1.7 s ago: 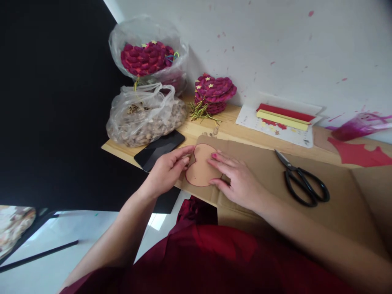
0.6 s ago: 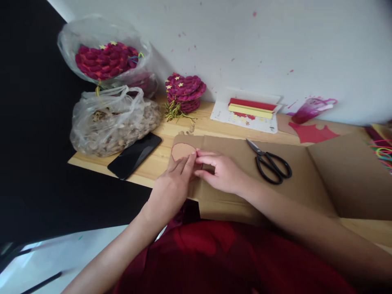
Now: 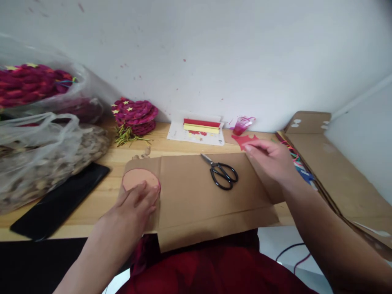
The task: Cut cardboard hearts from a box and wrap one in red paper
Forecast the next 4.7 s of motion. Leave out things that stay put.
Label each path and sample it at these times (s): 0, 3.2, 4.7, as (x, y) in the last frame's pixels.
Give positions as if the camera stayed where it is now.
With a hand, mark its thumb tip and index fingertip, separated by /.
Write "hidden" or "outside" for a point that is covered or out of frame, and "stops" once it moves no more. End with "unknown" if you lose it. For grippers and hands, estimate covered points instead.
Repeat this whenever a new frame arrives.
pink and white marker: hidden (238, 112) (106, 182)
left hand: (147, 207)/(158, 193) (135, 207)/(151, 191) (172, 205)/(154, 186)
right hand: (244, 148)/(241, 147) (242, 105)/(249, 109) (100, 174)/(109, 175)

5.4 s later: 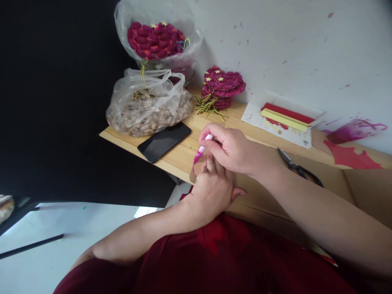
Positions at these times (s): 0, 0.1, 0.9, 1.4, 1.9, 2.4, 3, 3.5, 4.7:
pink and white marker: (203, 148) (203, 148) (202, 148) (205, 145) (208, 141) (204, 138) (204, 128) (211, 123) (212, 125)
left hand: (244, 191)/(222, 166) (243, 191)/(222, 167) (245, 193)/(223, 169) (245, 194)/(224, 161) (245, 194)/(227, 159) (246, 196)/(224, 160) (246, 193)/(223, 159) (242, 189)/(225, 159) (232, 179)/(225, 159)
right hand: (201, 141)/(203, 145) (200, 142)/(202, 145) (200, 142)/(202, 146) (204, 138)/(205, 141) (207, 134)/(208, 137) (202, 130)/(201, 131) (201, 119)/(200, 121) (210, 114)/(212, 117) (211, 116)/(213, 120)

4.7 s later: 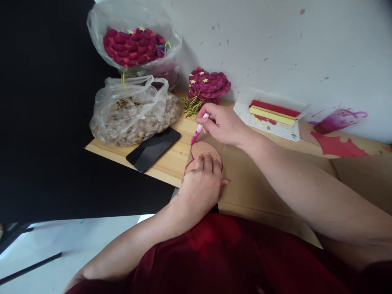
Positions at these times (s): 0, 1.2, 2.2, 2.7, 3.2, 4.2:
pink and white marker: (200, 128) (218, 129) (244, 161) (239, 175) (238, 189) (240, 163)
left hand: (224, 180)/(217, 161) (209, 171)/(213, 163) (208, 173)/(213, 166) (210, 172)/(212, 170) stops
right hand: (197, 120)/(199, 123) (219, 122)/(221, 124) (239, 162)/(242, 163) (238, 178)/(239, 182) (236, 193)/(241, 199) (234, 164)/(234, 164)

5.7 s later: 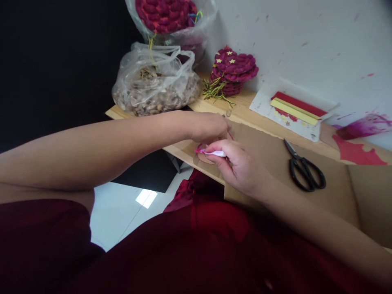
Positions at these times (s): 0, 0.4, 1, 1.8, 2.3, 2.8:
pink and white marker: (213, 153) (211, 154) (210, 155) (213, 161) (223, 165) (234, 166)
left hand: (215, 148)/(230, 151) (216, 147)/(233, 150) (217, 148)/(229, 150) (226, 148)/(228, 148) (226, 146)/(225, 146) (228, 145)/(228, 146)
right hand: (209, 156)/(207, 154) (207, 157)/(205, 156) (206, 158)/(204, 156) (210, 166)/(208, 162) (221, 170)/(217, 167) (234, 170)/(229, 167)

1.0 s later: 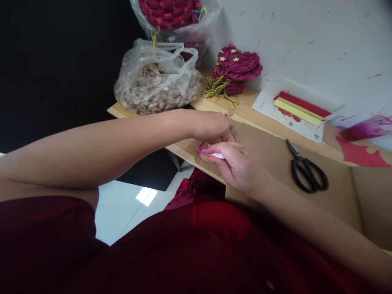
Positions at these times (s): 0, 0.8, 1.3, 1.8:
pink and white marker: (213, 154) (215, 161) (225, 165) (237, 166)
left hand: (219, 147)/(231, 149) (228, 147)/(230, 148) (229, 146)/(227, 146) (230, 145)/(230, 145)
right hand: (209, 158)/(206, 155) (213, 166)/(210, 162) (223, 170)/(220, 167) (236, 170)/(231, 167)

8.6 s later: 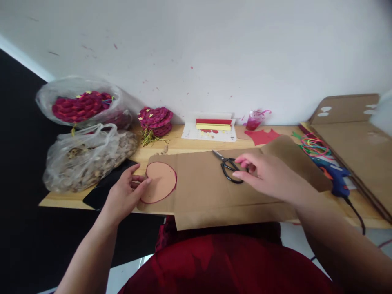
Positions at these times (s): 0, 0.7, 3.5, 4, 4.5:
heart-shaped cardboard template: (160, 182) (162, 184) (148, 169) (200, 203) (210, 210)
creased brown cardboard sheet: (225, 187) (224, 185) (227, 193) (221, 182) (218, 175)
black scissors: (228, 166) (237, 172) hidden hidden (315, 234)
left hand: (152, 178)/(140, 165) (156, 176)/(150, 168) (146, 185)/(147, 186) (177, 218)/(185, 209) (187, 226)/(206, 224)
right hand: (236, 173)/(240, 167) (238, 183)/(239, 179) unknown

